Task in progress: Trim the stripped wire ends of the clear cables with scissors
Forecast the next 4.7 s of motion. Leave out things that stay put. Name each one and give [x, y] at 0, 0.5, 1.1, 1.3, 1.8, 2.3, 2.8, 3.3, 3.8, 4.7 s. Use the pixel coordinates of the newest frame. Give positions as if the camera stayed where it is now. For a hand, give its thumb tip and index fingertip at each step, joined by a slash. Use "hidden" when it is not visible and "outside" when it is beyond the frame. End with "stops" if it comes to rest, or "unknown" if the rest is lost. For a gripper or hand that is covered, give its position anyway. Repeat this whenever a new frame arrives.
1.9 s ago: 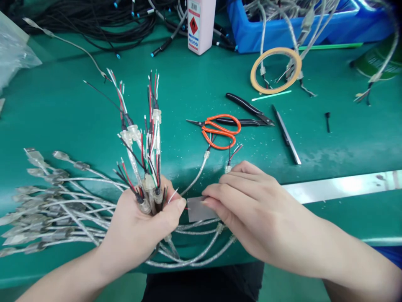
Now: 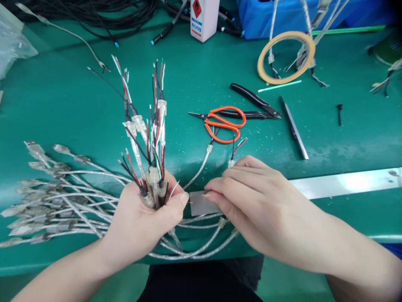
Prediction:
bundle of clear cables: [153, 185] [154, 184] [151, 181] [156, 182] [169, 188] [162, 180] [146, 175] [121, 168] [139, 177] [130, 173]
long steel ruler: [307, 188] [307, 187] [324, 160] [339, 146] outside [377, 164] stops
left hand: [184, 192]/[175, 204] [185, 191]/[177, 204] [183, 184]/[177, 192] [190, 187]/[184, 196] [203, 197]/[196, 207] [197, 185]/[193, 186] [190, 189]/[181, 178] [158, 167]/[167, 169] [174, 178]/[170, 185] [165, 172]/[166, 176]
right hand: [210, 195]/[209, 198] [210, 194]/[213, 200] [229, 157]/[227, 160] [244, 135]/[238, 137] [256, 162]/[258, 170] [221, 177]/[216, 171] [184, 222]/[188, 208] [152, 189]/[161, 197] [161, 202]/[179, 195] [155, 223]/[177, 213]

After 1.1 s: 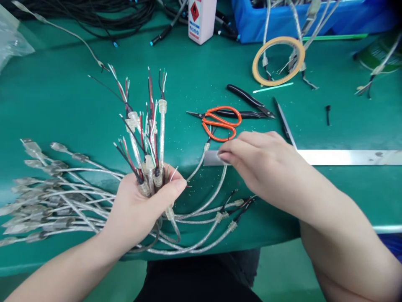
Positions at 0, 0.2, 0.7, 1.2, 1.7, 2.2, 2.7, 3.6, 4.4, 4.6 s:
bundle of clear cables: [151, 176] [155, 177] [168, 183] [162, 175] [145, 170] [121, 163] [139, 172] [130, 167] [126, 169] [126, 169]
long steel ruler: [314, 158] [327, 144] [387, 160] [360, 161] stops
left hand: [182, 179]/[175, 187] [189, 182]/[182, 191] [201, 192]/[194, 201] [195, 179]/[191, 181] [189, 182]/[180, 172] [158, 160]/[166, 164] [173, 171]/[169, 179] [164, 166]/[166, 170] [161, 168]/[165, 178] [159, 163]/[167, 174]
right hand: [226, 154]/[223, 157] [240, 133]/[234, 135] [251, 159]/[253, 167] [218, 171]/[213, 166] [182, 213]/[186, 201] [153, 181]/[160, 191] [161, 194]/[178, 189] [155, 215]/[176, 206] [161, 218]/[177, 209] [160, 216]/[178, 209]

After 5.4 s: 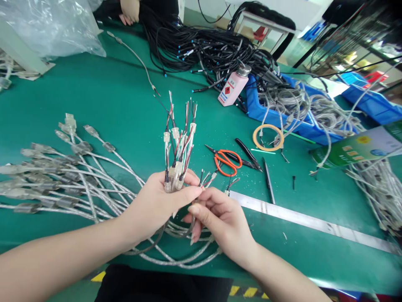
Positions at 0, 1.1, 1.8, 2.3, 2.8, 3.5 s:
left hand: [201, 187]/[195, 188] [201, 189]/[200, 197] [205, 187]/[203, 196] [201, 183]/[200, 193] [199, 184]/[199, 195] [202, 180]/[199, 191]
right hand: [188, 206]/[194, 208] [178, 227]/[181, 218] [180, 224]/[180, 213] [181, 219]/[184, 215] [178, 224]/[185, 223] [188, 219]/[200, 217]

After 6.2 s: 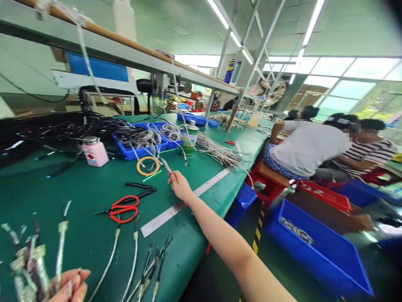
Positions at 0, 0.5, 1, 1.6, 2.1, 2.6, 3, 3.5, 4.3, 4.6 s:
slim metal craft knife: [168, 168] [101, 193] [86, 236] [78, 254] [75, 257] [76, 257] [94, 217] [79, 258] [79, 254] [78, 260]
right hand: [164, 176]/[165, 174] [117, 200]/[111, 202] [105, 235]/[81, 234] [101, 251]/[79, 245] [102, 251]/[79, 245] [103, 251]/[82, 244] [111, 223]/[97, 216] [102, 253]/[85, 244] [103, 249]/[86, 242] [101, 257]/[84, 247]

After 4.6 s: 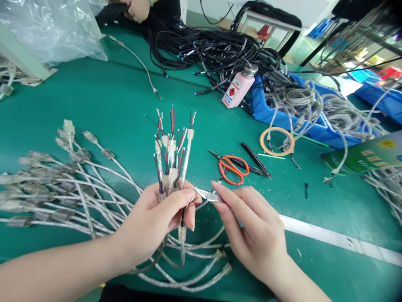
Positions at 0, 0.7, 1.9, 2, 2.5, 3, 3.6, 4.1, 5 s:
bundle of clear cables: [170, 185] [182, 197] [172, 193] [173, 193] [172, 193] [169, 193] [163, 185] stops
slim metal craft knife: [214, 198] [250, 176] [263, 233] [263, 233] [254, 235] [238, 230] [220, 244] [215, 247] [221, 232]
left hand: [196, 188]/[195, 207] [208, 198]/[211, 211] [211, 200]/[208, 201] [210, 202]/[208, 201] [209, 202]/[210, 202] [204, 197]/[201, 200] [197, 189]/[195, 198] [197, 190]/[194, 201] [199, 188]/[196, 197]
right hand: [219, 205]/[213, 184] [243, 180]/[238, 170] [209, 226]/[215, 228] [208, 230]/[217, 232] [203, 235]/[208, 241] [190, 245]/[204, 240] [183, 253]/[197, 255] [177, 264]/[194, 261] [204, 239]/[205, 234]

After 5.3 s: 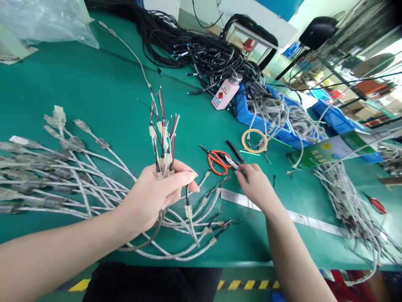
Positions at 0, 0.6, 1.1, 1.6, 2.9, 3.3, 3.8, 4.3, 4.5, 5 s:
bundle of clear cables: [164, 168] [167, 171] [170, 175] [175, 181] [180, 188] [177, 179] [169, 173] [170, 175] [165, 174] [167, 166]
slim metal craft knife: [237, 168] [239, 172] [241, 179] stops
orange-handled scissors: [217, 160] [218, 156] [223, 188] [234, 221] [239, 229] [263, 171] [217, 205] [180, 210] [207, 210] [216, 193]
left hand: [196, 173]/[193, 180] [197, 179]/[193, 186] [199, 183]/[195, 189] [202, 198]/[199, 203] [205, 205]/[200, 209] [197, 169]/[201, 183] [181, 149]/[183, 167] [159, 138]/[185, 164] [186, 155]/[182, 163] [198, 171]/[197, 175]
right hand: [236, 168]/[234, 169] [221, 158]/[217, 152] [214, 204]/[215, 190] [235, 236]/[219, 239] [220, 245]/[238, 259] [242, 167]/[247, 175] [196, 199]/[196, 202] [169, 202]/[177, 204] [190, 192]/[191, 197] [193, 185]/[194, 190]

